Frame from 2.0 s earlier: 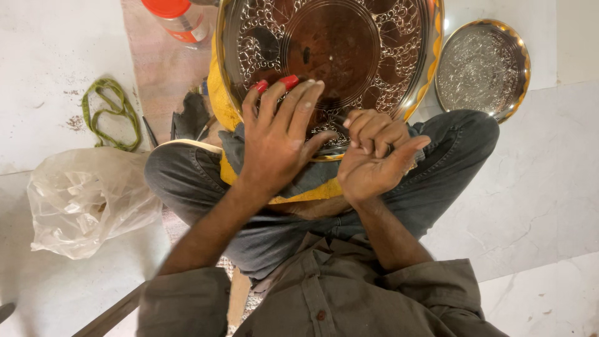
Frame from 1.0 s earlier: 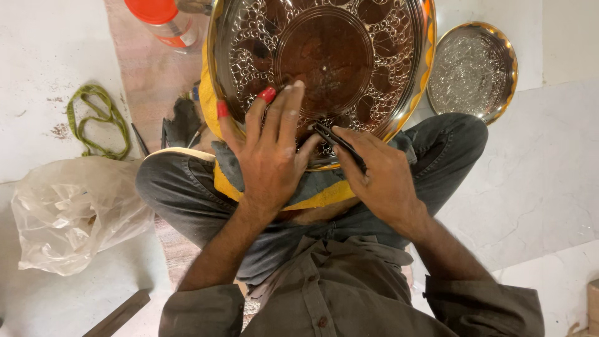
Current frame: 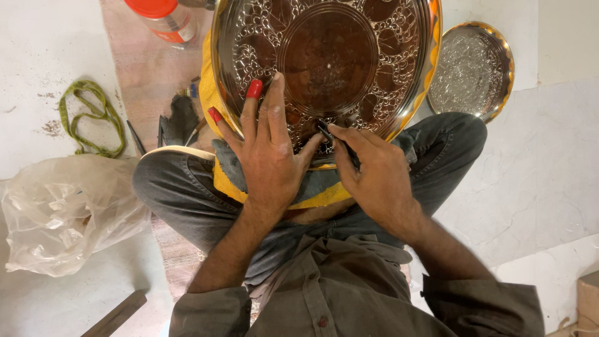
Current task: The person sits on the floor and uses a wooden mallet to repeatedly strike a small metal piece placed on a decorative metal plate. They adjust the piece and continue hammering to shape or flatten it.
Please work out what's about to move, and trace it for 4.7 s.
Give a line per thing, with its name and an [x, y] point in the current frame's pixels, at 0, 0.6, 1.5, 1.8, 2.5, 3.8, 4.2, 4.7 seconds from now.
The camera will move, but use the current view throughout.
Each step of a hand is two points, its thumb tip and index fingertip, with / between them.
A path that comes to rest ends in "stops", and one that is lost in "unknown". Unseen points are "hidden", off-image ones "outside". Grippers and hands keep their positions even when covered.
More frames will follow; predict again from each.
black metal divider tool: [341, 144] [339, 145] [334, 145] [334, 145] [330, 139] [276, 195] [216, 185] hidden
small metal chisel punch: hidden hidden hidden hidden hidden [114, 131] [189, 165] hidden
left hand: [320, 141]/[278, 86] [322, 141]/[275, 83] [319, 145]/[275, 82] [320, 147]/[280, 86] [126, 96]/[120, 87] [116, 125]/[132, 126] [210, 169]/[212, 163] [204, 112]/[194, 106]
right hand: [338, 148]/[333, 126] [335, 149]/[332, 126] [325, 148]/[335, 128] [326, 147]/[336, 130] [323, 140]/[330, 124] [282, 215]/[275, 176] [248, 212]/[232, 167] [388, 137]/[388, 123]

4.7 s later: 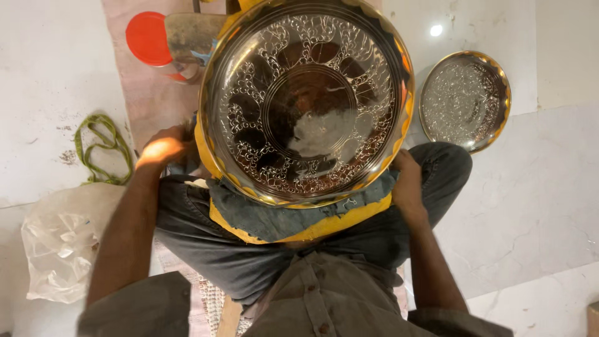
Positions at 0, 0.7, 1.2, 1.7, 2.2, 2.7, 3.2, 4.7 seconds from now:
small metal chisel punch: hidden hidden [294, 123] [316, 125] [318, 119] [314, 120] [318, 123] [326, 122]
wooden stick mallet: hidden hidden [416, 137] [400, 112] [420, 93] [408, 78] [406, 94] [401, 102]
left hand: [207, 138]/[199, 132] [130, 150]/[124, 145] [313, 143]/[305, 134] [329, 134]/[322, 123] [328, 133]/[324, 106] [323, 132]/[318, 108] [329, 132]/[326, 120] [331, 133]/[330, 112]
right hand: [383, 164]/[383, 150] [377, 137]/[380, 140] [415, 172]/[434, 141] [435, 146]/[439, 109] [446, 109]/[418, 82] [449, 103]/[424, 72] [447, 106]/[410, 83] [449, 125]/[429, 90]

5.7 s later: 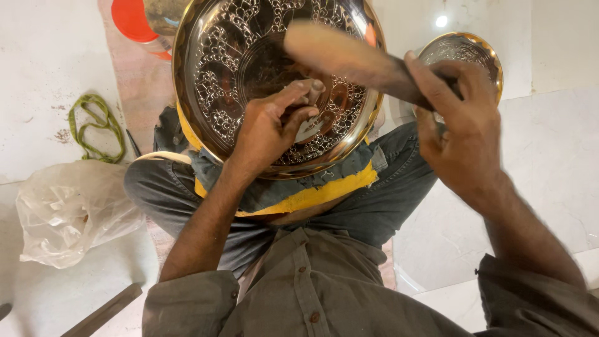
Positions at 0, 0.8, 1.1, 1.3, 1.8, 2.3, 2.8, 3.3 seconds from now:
wooden stick mallet: [374, 70] [372, 84] [383, 75] [377, 80] [384, 76] [368, 91] [375, 85] [384, 78]
left hand: [316, 111]/[320, 82] [317, 114]/[319, 90] [316, 117]/[324, 87] [316, 114]/[322, 84] [317, 116]/[322, 84] [314, 117]/[323, 88] [312, 117]/[321, 93] [308, 119]/[320, 91]
right hand: [426, 100]/[410, 64] [419, 115]/[402, 76] [417, 116]/[414, 75] [412, 114]/[411, 70] [401, 122]/[404, 80] [408, 130]/[398, 89] [407, 125]/[408, 83] [398, 130]/[406, 85]

